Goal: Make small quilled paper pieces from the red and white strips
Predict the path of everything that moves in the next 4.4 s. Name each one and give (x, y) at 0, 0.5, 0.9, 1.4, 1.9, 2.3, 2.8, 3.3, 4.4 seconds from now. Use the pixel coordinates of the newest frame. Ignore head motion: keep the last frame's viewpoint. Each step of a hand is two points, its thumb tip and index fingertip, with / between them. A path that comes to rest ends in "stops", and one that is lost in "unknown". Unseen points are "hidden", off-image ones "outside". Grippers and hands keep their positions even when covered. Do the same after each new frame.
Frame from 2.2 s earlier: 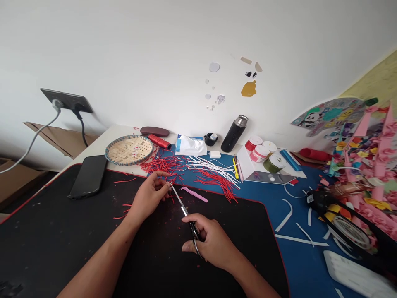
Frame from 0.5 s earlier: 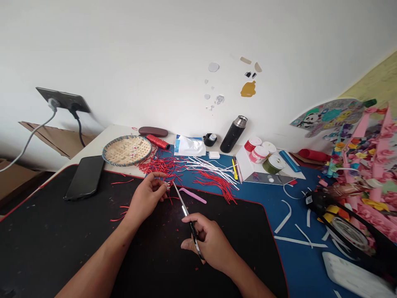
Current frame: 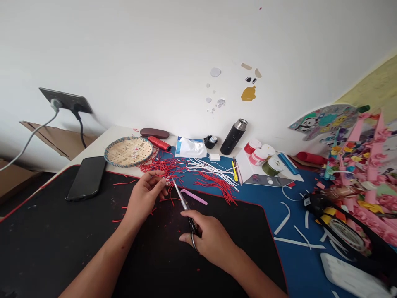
black-handled metal scissors: (189, 217) (182, 228) (180, 231) stops
small red and white quilled paper piece: (167, 179) (174, 188) (180, 198) (184, 195) (183, 196) (183, 197) (187, 202) (186, 201) (183, 197)
left hand: (169, 178)/(165, 175) (176, 184)/(172, 176) (183, 194)/(183, 182) (186, 202)/(186, 185) (188, 198)/(187, 187) (185, 195)/(184, 186) (189, 202)/(189, 192) (190, 205)/(189, 200) (186, 198)/(182, 200)
right hand: (180, 240)/(179, 215) (184, 246)/(176, 236) (187, 203)/(183, 200) (186, 192)/(186, 198) (185, 194)/(184, 200) (184, 197)/(183, 201) (188, 194)/(188, 200) (188, 193)/(188, 199) (190, 191)/(189, 198)

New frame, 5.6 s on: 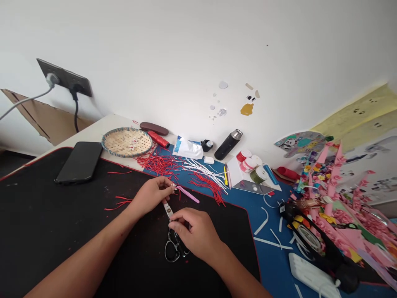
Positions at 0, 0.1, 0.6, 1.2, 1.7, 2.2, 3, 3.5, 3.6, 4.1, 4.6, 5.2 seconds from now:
black-handled metal scissors: (172, 224) (172, 224) (173, 223) (180, 234) (181, 219) (183, 209) (181, 207) (180, 207) (180, 207) (179, 212) (172, 221) (166, 229)
small red and white quilled paper piece: (174, 187) (173, 187) (173, 186) (167, 176) (165, 177) (167, 177) (166, 178) (165, 179) (165, 179) (166, 179) (168, 173) (179, 186)
left hand: (178, 188)/(173, 190) (178, 188)/(173, 189) (178, 185)/(172, 189) (170, 176)/(166, 179) (167, 176)/(164, 178) (171, 179)/(165, 181) (173, 180)/(167, 183) (171, 180)/(166, 183) (171, 179)/(167, 183) (173, 179)/(166, 183) (172, 174)/(168, 176) (181, 185)/(177, 188)
right hand: (169, 223)/(168, 222) (167, 239)/(167, 228) (173, 251)/(169, 232) (177, 264)/(174, 228) (175, 245)/(176, 220) (178, 235)/(178, 206) (175, 229)/(175, 204) (173, 231)/(173, 204) (173, 231)/(173, 204) (172, 232)/(172, 210) (167, 246)/(164, 222) (179, 196)/(175, 194)

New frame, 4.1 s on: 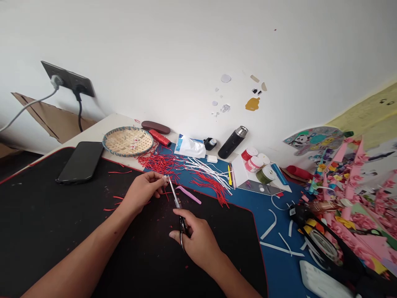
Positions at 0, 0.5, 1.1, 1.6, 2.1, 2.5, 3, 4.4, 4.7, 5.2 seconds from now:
black-handled metal scissors: (180, 213) (172, 223) (165, 231) stops
small red and white quilled paper piece: (166, 179) (167, 174) (178, 187) (178, 188) (179, 192) stops
left hand: (172, 179)/(166, 183) (171, 174)/(167, 176) (180, 186)/(177, 188) (182, 186)/(178, 187) (186, 190)/(180, 193) (184, 192)/(180, 193) (185, 193)/(179, 192) (184, 195)/(180, 189) stops
right hand: (172, 235)/(172, 211) (165, 250)/(164, 224) (178, 198)/(175, 195) (180, 188)/(179, 193) (181, 189)/(180, 194) (179, 190)/(178, 194) (178, 189)/(178, 193) (181, 189)/(180, 194) (180, 190)/(180, 195) (184, 187)/(181, 193)

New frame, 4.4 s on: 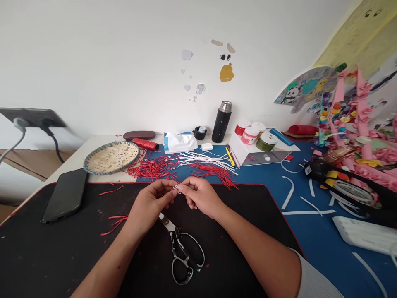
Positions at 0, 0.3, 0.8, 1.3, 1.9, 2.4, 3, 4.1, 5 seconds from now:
left hand: (181, 191)/(177, 187) (182, 192)/(177, 188) (180, 189)/(178, 186) (180, 190)/(178, 186) (177, 190)/(173, 188) (180, 188)/(177, 191) (182, 188)/(176, 195) (182, 191)/(176, 188) (181, 191)/(176, 188)
right hand: (177, 186)/(179, 191) (177, 187)/(180, 192) (179, 182)/(180, 190) (179, 184)/(178, 190) (177, 191)/(172, 186) (179, 187)/(179, 191) (177, 187)/(178, 191) (179, 185)/(180, 191) (179, 185)/(181, 190)

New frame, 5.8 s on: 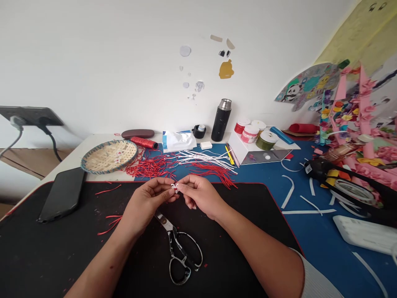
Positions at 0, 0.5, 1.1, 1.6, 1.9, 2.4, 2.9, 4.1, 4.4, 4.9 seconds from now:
left hand: (178, 190)/(174, 184) (175, 186)/(171, 185) (177, 187)/(173, 195) (176, 188)/(174, 195) (176, 185)/(173, 194) (173, 185)/(172, 190) stops

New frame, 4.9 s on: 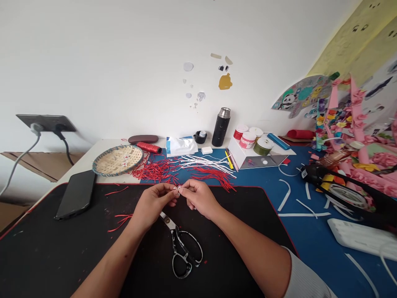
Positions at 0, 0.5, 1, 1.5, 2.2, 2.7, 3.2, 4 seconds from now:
small red and white quilled paper piece: (177, 190) (178, 189) (178, 189) (169, 185) hidden hidden hidden hidden
left hand: (183, 191)/(178, 192) (182, 192)/(178, 191) (180, 191)/(179, 189) (172, 183)/(169, 185) (137, 158)/(131, 160) (148, 148)/(145, 151) (201, 165)/(202, 166) (203, 160)/(202, 162)
right hand: (178, 188)/(182, 192) (177, 188)/(182, 191) (179, 186)/(182, 190) (180, 186)/(178, 192) (177, 197)/(176, 203) (172, 202)/(171, 204) (171, 204)/(171, 206) (170, 212)/(173, 212)

